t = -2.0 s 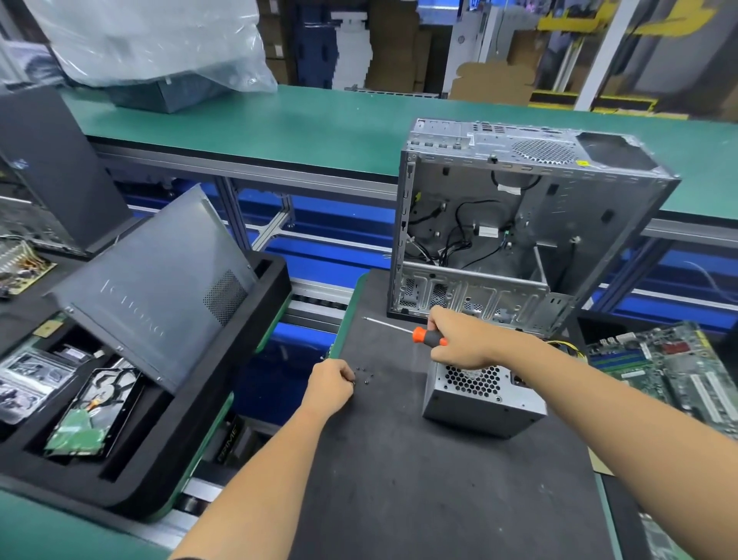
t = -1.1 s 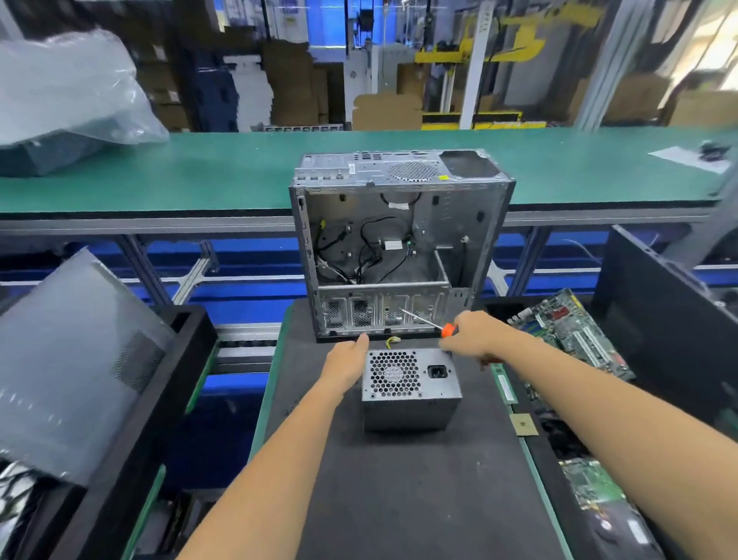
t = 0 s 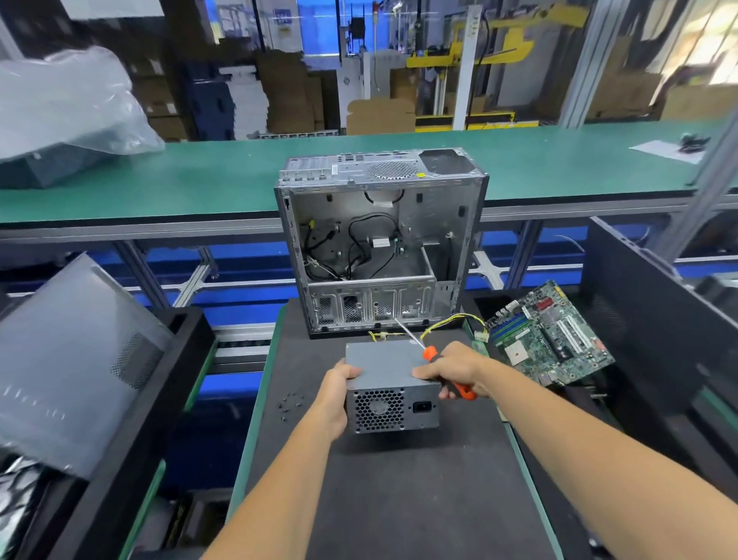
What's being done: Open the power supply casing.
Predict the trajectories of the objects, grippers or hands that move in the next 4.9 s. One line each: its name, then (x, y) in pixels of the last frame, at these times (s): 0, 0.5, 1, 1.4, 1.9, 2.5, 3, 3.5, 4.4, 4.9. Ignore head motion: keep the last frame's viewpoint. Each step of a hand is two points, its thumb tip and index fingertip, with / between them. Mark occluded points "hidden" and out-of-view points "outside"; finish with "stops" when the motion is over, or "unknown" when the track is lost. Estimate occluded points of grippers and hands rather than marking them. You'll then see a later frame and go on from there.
orange and black screwdriver: (431, 354) (439, 358) (444, 407) (509, 365) stops
gray metal power supply cover: (390, 364) (388, 390) (387, 389) (387, 390) (387, 389) (387, 390) (388, 390) (389, 393) stops
left hand: (360, 374)/(368, 365) (348, 368)/(349, 377) (347, 368)/(343, 382) (355, 362)/(356, 381) (357, 361)/(350, 385) (357, 364)/(358, 384) (370, 369)/(349, 348) (373, 369)/(365, 344) (407, 357)/(399, 354) (410, 355)/(402, 354)
right hand: (411, 376)/(432, 375) (416, 352)/(434, 374) (442, 404)/(453, 411) (403, 350)/(410, 369) (395, 346)/(411, 362) (369, 346)/(383, 344) (361, 343)/(382, 353) (370, 338)/(391, 352) (439, 391)/(435, 393) (439, 395)/(441, 400)

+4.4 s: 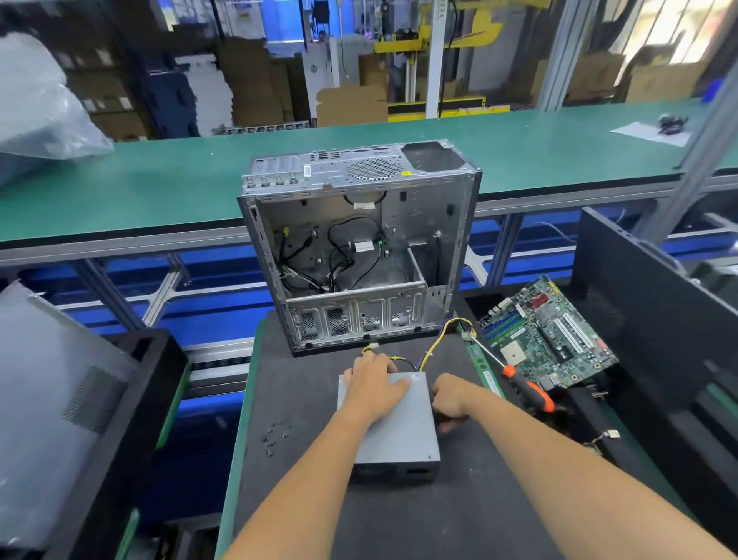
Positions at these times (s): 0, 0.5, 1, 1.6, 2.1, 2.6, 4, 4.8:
left hand: (403, 375)/(394, 371) (406, 372)/(397, 371) (416, 372)/(398, 371) (409, 372)/(395, 370) (402, 370)/(398, 375) (376, 418)/(352, 362) (381, 479)/(365, 382) (384, 481)/(353, 428)
right hand: (440, 410)/(435, 412) (440, 413)/(444, 422) (426, 415)/(437, 420) (421, 416)/(435, 421) (434, 368)/(440, 380) (364, 364)/(381, 382) (363, 363)/(374, 379) (359, 367)/(375, 384)

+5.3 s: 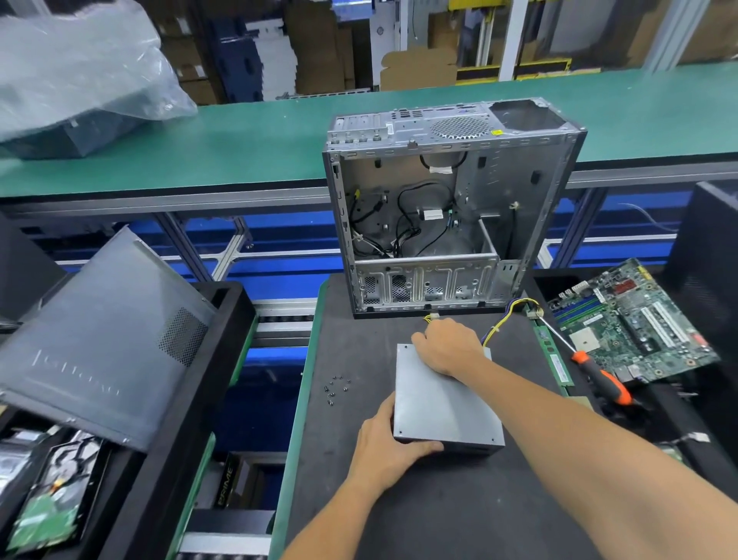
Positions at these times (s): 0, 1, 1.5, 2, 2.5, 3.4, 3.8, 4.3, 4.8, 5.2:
power supply unit with yellow wires: (447, 412) (460, 419) (455, 410) (450, 401) (447, 400) (449, 391) (447, 384) (445, 401) stops
gray metal power supply cover: (446, 395) (448, 391) (447, 391) (440, 383) (437, 379) (436, 375) (435, 363) stops
left hand: (444, 446)/(414, 391) (407, 353)/(424, 379) (416, 338)/(406, 365) (408, 326)/(401, 341) (410, 326)/(395, 331) (408, 321)/(404, 332) (407, 320)/(398, 333) (421, 356)/(414, 361) (421, 403)/(413, 385) (423, 403)/(410, 384)
right hand: (422, 332)/(437, 350) (464, 333)/(475, 344) (474, 335)/(486, 357) (462, 330)/(465, 332) (462, 335)/(465, 331) (451, 313)/(453, 330) (442, 342)/(445, 345) (441, 378)/(441, 369) (452, 407)/(449, 383) (451, 410)/(453, 380)

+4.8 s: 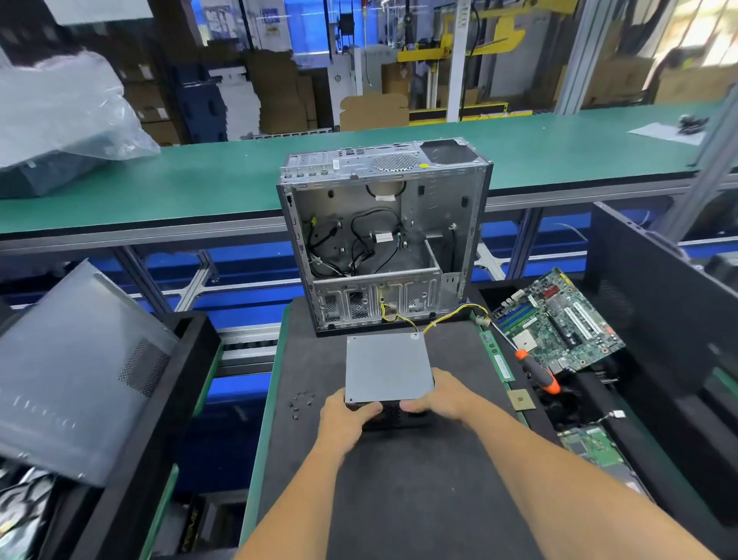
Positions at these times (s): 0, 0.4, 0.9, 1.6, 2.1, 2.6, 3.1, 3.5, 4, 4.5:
gray metal power supply cover: (389, 367) (387, 366) (390, 364) (389, 368) (388, 362) (390, 359) (404, 358) (358, 342) (316, 357) (312, 360)
left hand: (378, 405)/(370, 390) (379, 405)/(367, 389) (382, 381)/(376, 383) (350, 341)/(369, 364) (348, 337)/(367, 358) (351, 334)/(367, 356) (369, 333)/(379, 360) (297, 295)/(330, 321) (246, 307)/(276, 324) (260, 353)/(271, 348)
right hand: (405, 405)/(401, 384) (404, 408)/(406, 382) (407, 346)/(417, 362) (413, 326)/(411, 354) (405, 330)/(404, 358) (407, 329)/(411, 364) (431, 331)/(437, 381) (385, 322)/(390, 326) (322, 328)/(335, 298) (323, 335)/(338, 310)

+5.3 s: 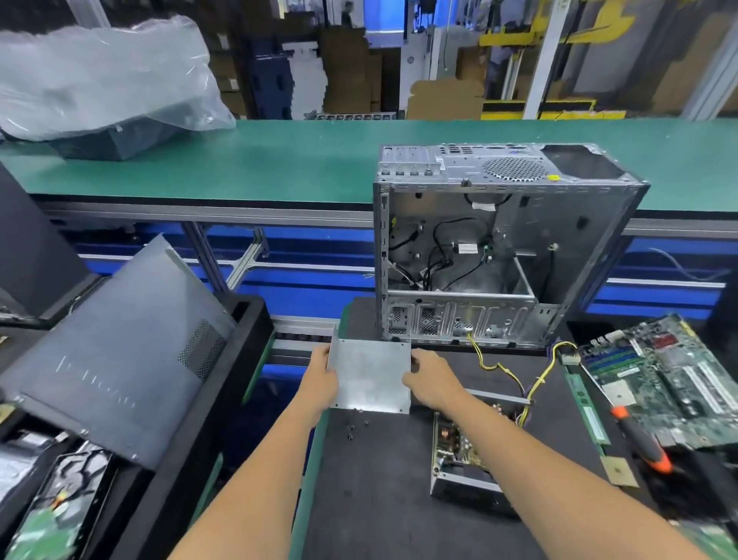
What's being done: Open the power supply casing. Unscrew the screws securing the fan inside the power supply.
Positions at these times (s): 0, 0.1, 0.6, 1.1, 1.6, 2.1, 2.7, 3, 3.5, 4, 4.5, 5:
orange and black screwdriver: (619, 412) (619, 412) (619, 412) (619, 412) (598, 384) (603, 400) (610, 360) (590, 331) (477, 367) (459, 392) (464, 391) (467, 394)
power supply unit with yellow wires: (477, 450) (477, 450) (477, 450) (497, 459) (504, 454) (505, 451) (503, 452) (500, 454) (494, 451) (512, 462) stops
gray metal power supply cover: (370, 375) (373, 380) (382, 391) stops
left hand: (340, 364)/(341, 345) (339, 368)/(344, 350) (354, 360)/(347, 343) (501, 430)/(488, 417) (548, 497)/(525, 458) (522, 448)/(514, 431) (522, 448)/(513, 432) (431, 426)/(444, 417) (452, 438)/(441, 426) (460, 449)/(453, 427) (444, 428)/(452, 427) (447, 424)/(452, 426)
right hand: (410, 376)/(404, 365) (413, 378)/(410, 374) (430, 372)/(425, 371) (522, 380)/(507, 389) (609, 407)/(621, 412) (627, 428)/(643, 413) (630, 377)/(649, 369) (617, 345)/(645, 351) (497, 372)/(503, 371) (463, 383)/(479, 380) (472, 382)/(485, 380) (472, 382)/(489, 375)

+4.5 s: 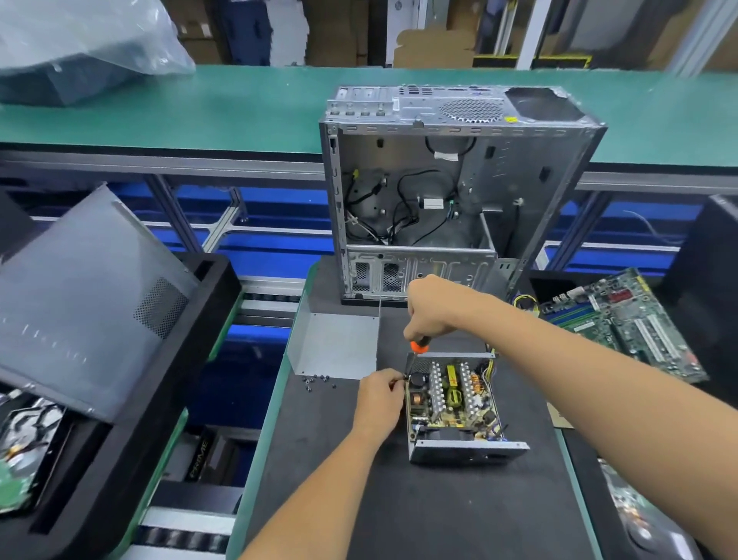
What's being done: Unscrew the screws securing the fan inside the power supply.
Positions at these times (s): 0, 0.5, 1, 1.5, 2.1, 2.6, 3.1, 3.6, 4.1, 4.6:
right hand: (419, 331)/(431, 328) (420, 331)/(434, 323) (422, 338)/(438, 337) (420, 339)/(419, 337) (423, 330)/(452, 334) (408, 337)/(412, 329) (409, 320)/(421, 326) (417, 338)/(434, 327) (397, 318)/(417, 318) (421, 334)/(402, 318)

